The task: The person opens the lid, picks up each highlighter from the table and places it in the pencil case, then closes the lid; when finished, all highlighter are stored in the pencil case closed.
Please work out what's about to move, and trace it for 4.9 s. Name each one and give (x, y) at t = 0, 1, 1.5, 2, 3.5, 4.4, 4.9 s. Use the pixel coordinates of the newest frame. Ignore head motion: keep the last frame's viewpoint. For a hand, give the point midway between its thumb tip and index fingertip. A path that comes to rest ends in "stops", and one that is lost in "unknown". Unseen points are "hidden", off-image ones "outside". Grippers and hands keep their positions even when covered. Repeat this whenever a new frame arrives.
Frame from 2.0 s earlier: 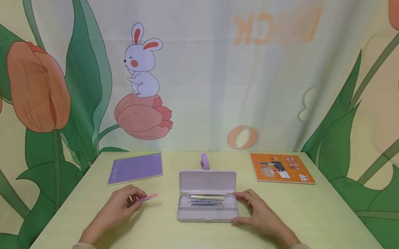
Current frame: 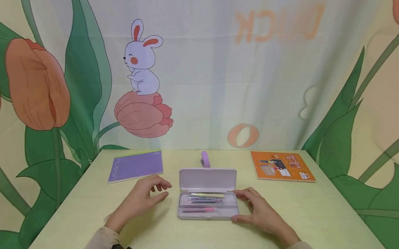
orange highlighter: (122, 209) (122, 209) (122, 209) (123, 208) (160, 197) (201, 214) (199, 213)
left hand: (172, 185) (140, 191) (137, 195) (137, 197) (174, 189) (205, 197) (185, 188)

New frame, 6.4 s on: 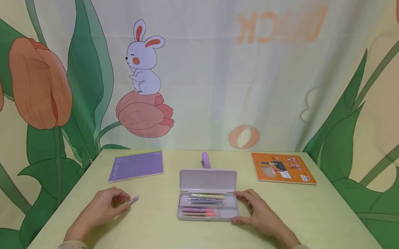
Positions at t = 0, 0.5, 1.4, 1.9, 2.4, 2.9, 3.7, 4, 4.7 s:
lilac-capped pink highlighter: (123, 208) (124, 206) (172, 194) (195, 203) (202, 210) (200, 212) (200, 212) (200, 212) hidden
left hand: (137, 197) (137, 198) (181, 188) (200, 197) (205, 199) (181, 186) (183, 193) stops

